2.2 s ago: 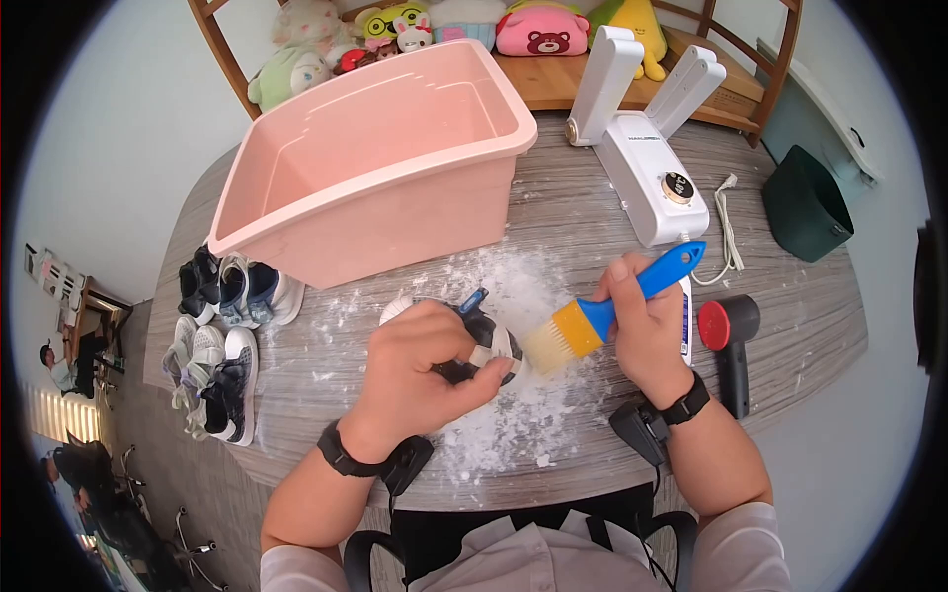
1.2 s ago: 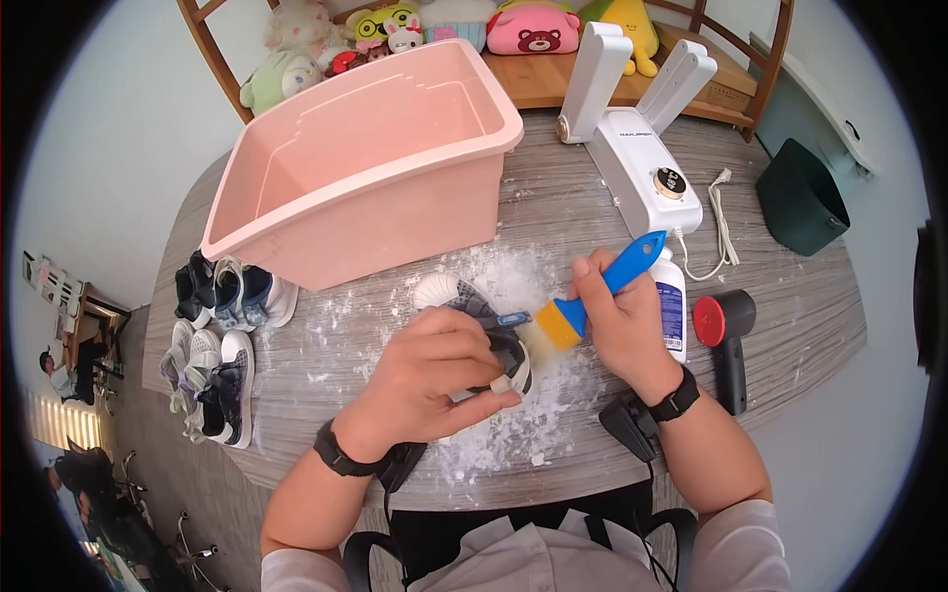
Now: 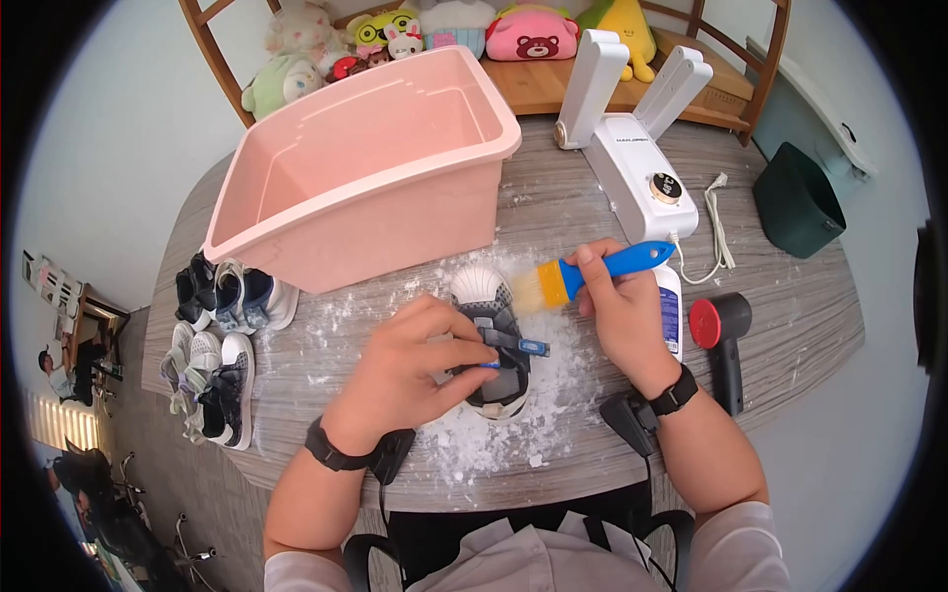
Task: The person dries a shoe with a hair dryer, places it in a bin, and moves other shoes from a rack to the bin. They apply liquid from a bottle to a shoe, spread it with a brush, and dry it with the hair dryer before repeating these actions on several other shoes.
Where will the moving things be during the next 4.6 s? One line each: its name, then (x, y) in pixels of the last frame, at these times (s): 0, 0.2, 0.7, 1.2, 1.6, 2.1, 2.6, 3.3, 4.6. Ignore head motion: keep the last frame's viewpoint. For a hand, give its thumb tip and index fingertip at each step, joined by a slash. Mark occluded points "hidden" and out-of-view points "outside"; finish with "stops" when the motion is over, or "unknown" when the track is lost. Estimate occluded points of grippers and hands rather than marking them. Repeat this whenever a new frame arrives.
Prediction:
dark patterned child's sneaker with white toe cap: (493, 337) (488, 338) (485, 335) (479, 347) (486, 348) (480, 352) (470, 335) (477, 332) (491, 339)
blue-handled brush with yellow ferrule: (575, 275) (573, 276) (601, 309) (612, 328) stops
white bottle with blue label: (668, 308) (668, 308) (668, 308) (668, 308) (631, 315) (672, 356) (754, 327) (584, 284) (572, 307)
left hand: (485, 371)/(486, 354) (477, 351)/(473, 340) (461, 353)/(473, 356) (460, 366)/(490, 364) (498, 437)/(474, 403) (488, 423)/(466, 410) (473, 401)/(458, 384) (453, 389)/(435, 383) (466, 395)/(438, 395)
right hand: (576, 251)/(569, 266) (567, 259)/(562, 268) (608, 323)/(587, 302) (663, 378)/(642, 335) (656, 365)/(658, 342) (707, 349)/(711, 301) (719, 315)/(726, 290) (574, 297)/(582, 273) (545, 336)/(555, 312)

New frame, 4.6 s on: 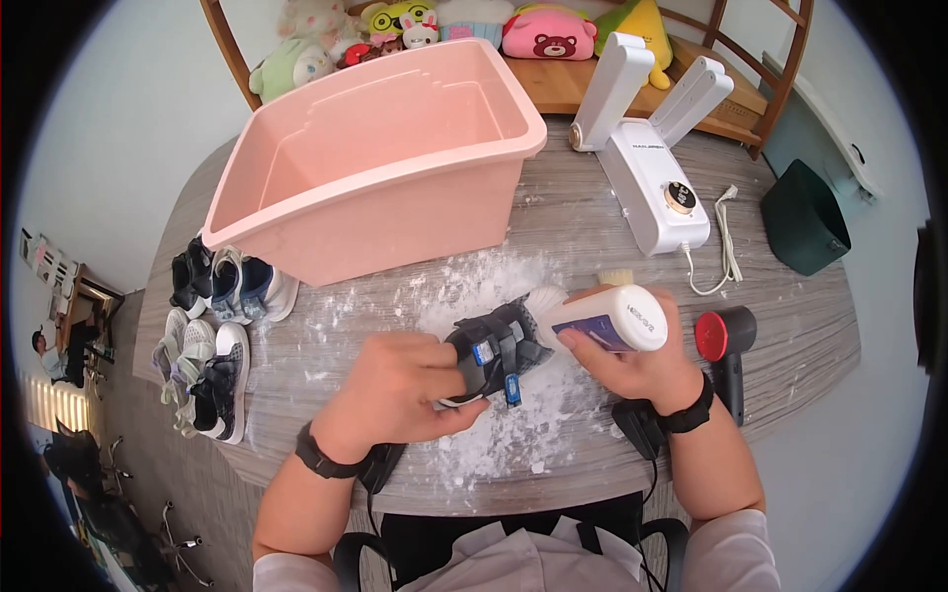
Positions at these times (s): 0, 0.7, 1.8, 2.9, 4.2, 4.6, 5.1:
white bottle with blue label: (604, 320) (603, 313) (616, 304) (645, 287) (628, 351) (614, 340) (628, 335)
right hand: (557, 343)/(569, 319) (558, 330)/(566, 306) (580, 315)/(592, 298) (596, 291)/(610, 279) (570, 357)/(575, 326) (557, 353)/(568, 320) (572, 348)/(576, 320)

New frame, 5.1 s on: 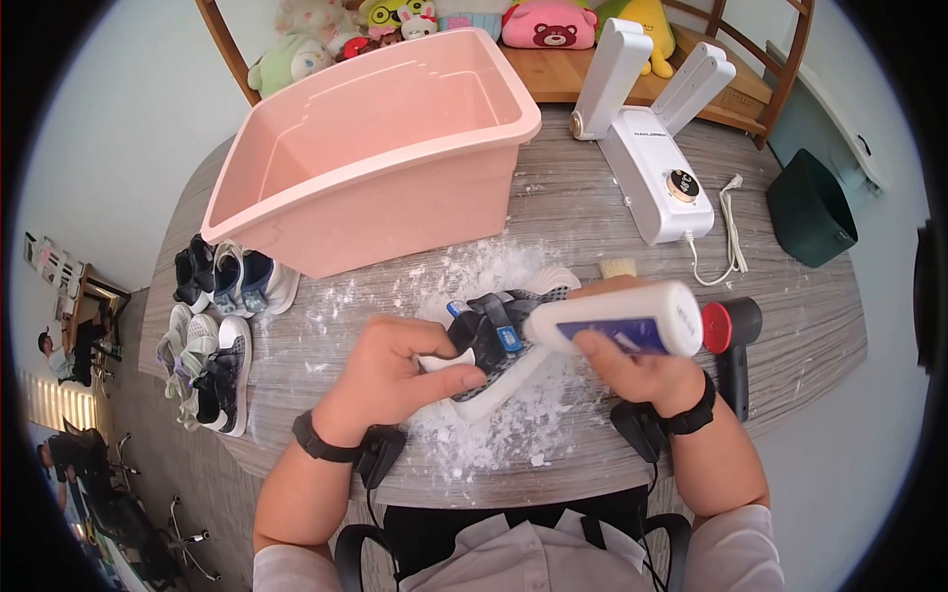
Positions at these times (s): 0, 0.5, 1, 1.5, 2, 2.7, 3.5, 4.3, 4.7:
dark patterned child's sneaker with white toe cap: (501, 333) (509, 333) (510, 330) (513, 324) (515, 314) (507, 309) (505, 305) (500, 299) (496, 298)
white bottle with blue label: (615, 323) (617, 355) (628, 323) (608, 361) (603, 362) (610, 355) (624, 355) (619, 379) (614, 381)
left hand: (477, 380)/(445, 371) (478, 370)/(457, 385) (479, 382)/(458, 386) (478, 390)/(469, 374) (483, 409)/(489, 383) (476, 382)/(474, 362) (475, 375)/(479, 346) (466, 370)/(483, 324) (473, 375)/(480, 331)
right hand: (569, 338)/(573, 309) (561, 365)/(566, 329) (572, 331)/(580, 309) (557, 383)/(559, 353) (548, 372)/(556, 343) (565, 356)/(566, 331) (567, 374)/(567, 348) (553, 393)/(564, 338) (549, 402)/(566, 336)

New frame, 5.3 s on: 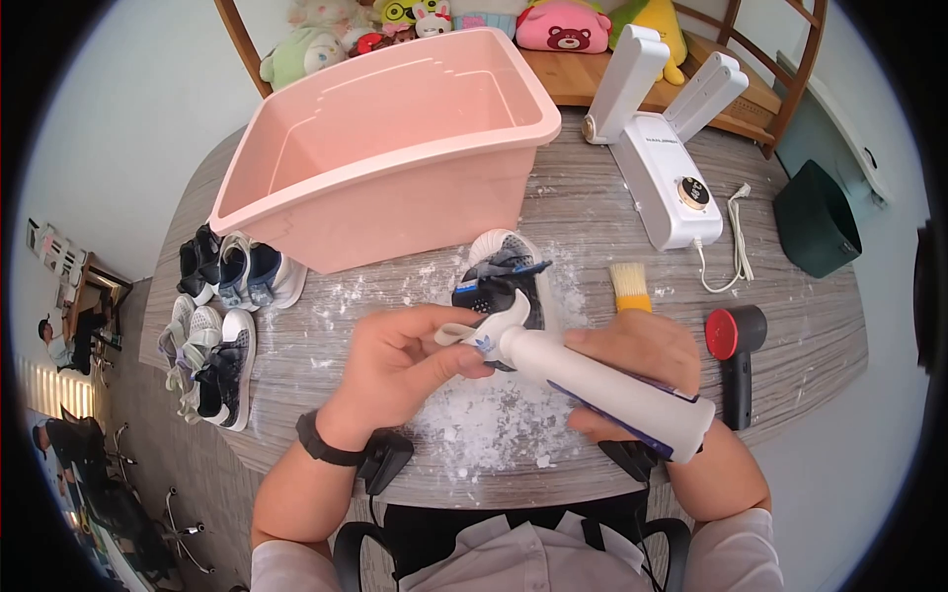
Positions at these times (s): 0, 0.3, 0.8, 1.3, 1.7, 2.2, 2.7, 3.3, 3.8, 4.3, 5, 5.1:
dark patterned child's sneaker with white toe cap: (501, 292) (503, 294) (501, 298) (503, 320) (507, 302) (470, 309) (466, 323) (477, 326) (478, 325) (473, 320) stops
white bottle with blue label: (607, 389) (622, 388) (645, 381) (643, 306) (656, 297) (632, 331) (623, 368) (635, 372) (637, 389) (631, 369) (610, 321) (603, 329)
left hand: (472, 355)/(481, 316) (477, 362)/(489, 324) (455, 346)/(466, 309) (459, 364)/(473, 328) (471, 368)/(477, 327) (497, 380)/(492, 342) (491, 390)/(470, 365) (482, 376)/(462, 351) (474, 373)/(461, 345) (480, 367)/(460, 341) (458, 341)/(472, 310) (478, 357)/(483, 332)
right hand: (545, 410)/(565, 338) (561, 400)/(577, 334) (586, 389)/(598, 341) (606, 317)/(618, 282) (629, 300)/(637, 273) (588, 352)/(590, 318) (571, 388)/(580, 327) (568, 402)/(583, 327) (583, 410)/(581, 357) (570, 384)/(579, 334) (564, 342)/(570, 304) (559, 348)/(563, 306)

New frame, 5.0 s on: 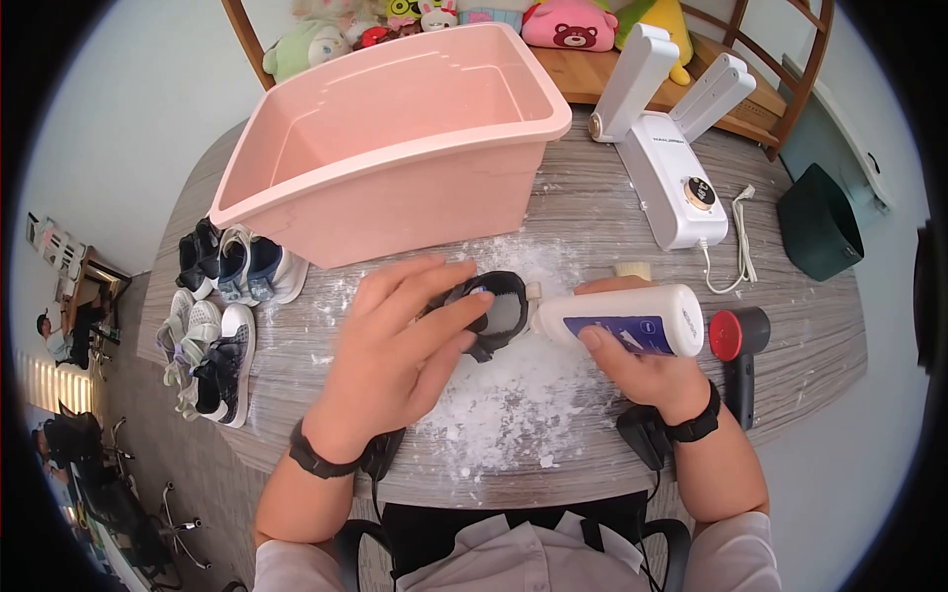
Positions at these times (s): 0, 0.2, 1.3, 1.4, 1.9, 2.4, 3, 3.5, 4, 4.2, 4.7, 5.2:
dark patterned child's sneaker with white toe cap: (481, 314) (480, 312) (493, 329) (492, 338) (494, 328) (490, 418) (493, 415) (482, 395) (489, 393) stops
white bottle with blue label: (618, 321) (611, 329) (642, 345) (655, 331) (639, 364) (604, 355) (623, 348) (613, 333) (612, 340) (617, 346) (604, 359) (610, 358)
left hand: (464, 339)/(479, 308) (484, 356)/(489, 330) (474, 357)/(472, 355) (468, 359)/(467, 358) (488, 351)/(486, 346) (491, 370)/(490, 361) (498, 388)/(486, 367) (486, 364)/(471, 343) (474, 395)/(475, 360) (472, 395)/(473, 359) (470, 397)/(462, 374) (474, 391)/(449, 377)
right hand: (571, 342)/(578, 303) (566, 347)/(571, 305) (591, 359)/(601, 303) (617, 342)/(618, 291) (585, 375)/(590, 327) (556, 373)/(561, 342) (572, 373)/(578, 343) (565, 360)/(568, 330) (565, 365)/(565, 329) (573, 369)/(567, 331) (560, 382)/(557, 333) (559, 382)/(557, 349)

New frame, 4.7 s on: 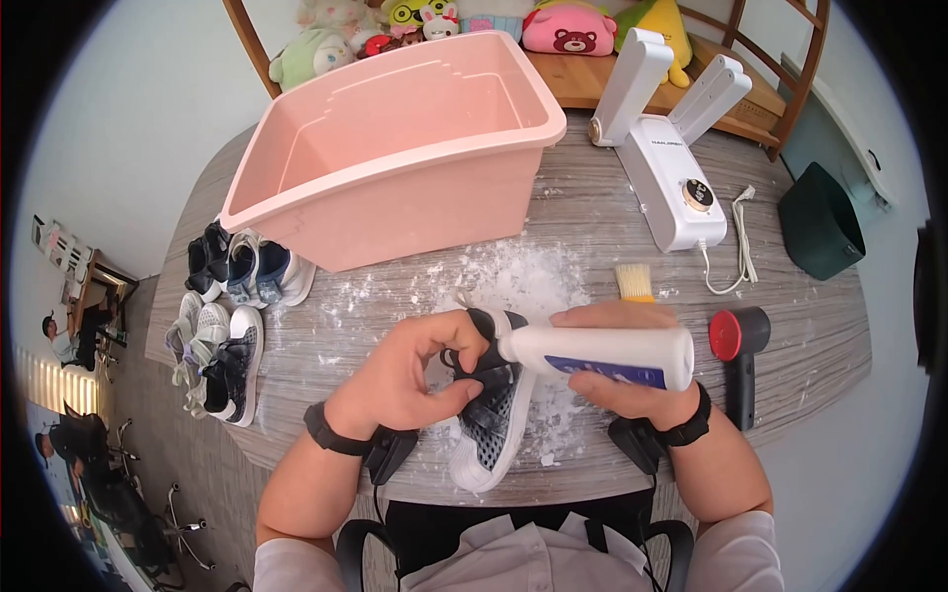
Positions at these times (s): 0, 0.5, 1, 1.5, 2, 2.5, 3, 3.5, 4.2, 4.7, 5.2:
dark patterned child's sneaker with white toe cap: (493, 394) (493, 394) (502, 393) (503, 389) (500, 382) (497, 360) (493, 357) (498, 356) (495, 344) stops
white bottle with blue label: (600, 357) (606, 357) (604, 377) (604, 366) (597, 336) (616, 346) (609, 360) (621, 353) (619, 355) (579, 364) (611, 334)
left hand: (471, 395)/(463, 372) (475, 389)/(450, 375) (481, 388)/(475, 356) (483, 382)/(480, 350) (478, 374)/(470, 350) (478, 352)/(458, 348) (486, 369)/(474, 336) (488, 365)/(466, 342) (491, 363)/(498, 308) (478, 357)/(480, 330) (450, 352)/(467, 336)
right hand: (557, 380)/(553, 332) (556, 380)/(555, 348) (551, 398)/(552, 356) (558, 400)/(554, 369) (552, 346)/(559, 312) (570, 372)/(571, 344) (563, 388)/(561, 357) (572, 380)/(573, 359) (566, 372)/(568, 347) (543, 374)/(546, 345) (566, 376)/(575, 345)

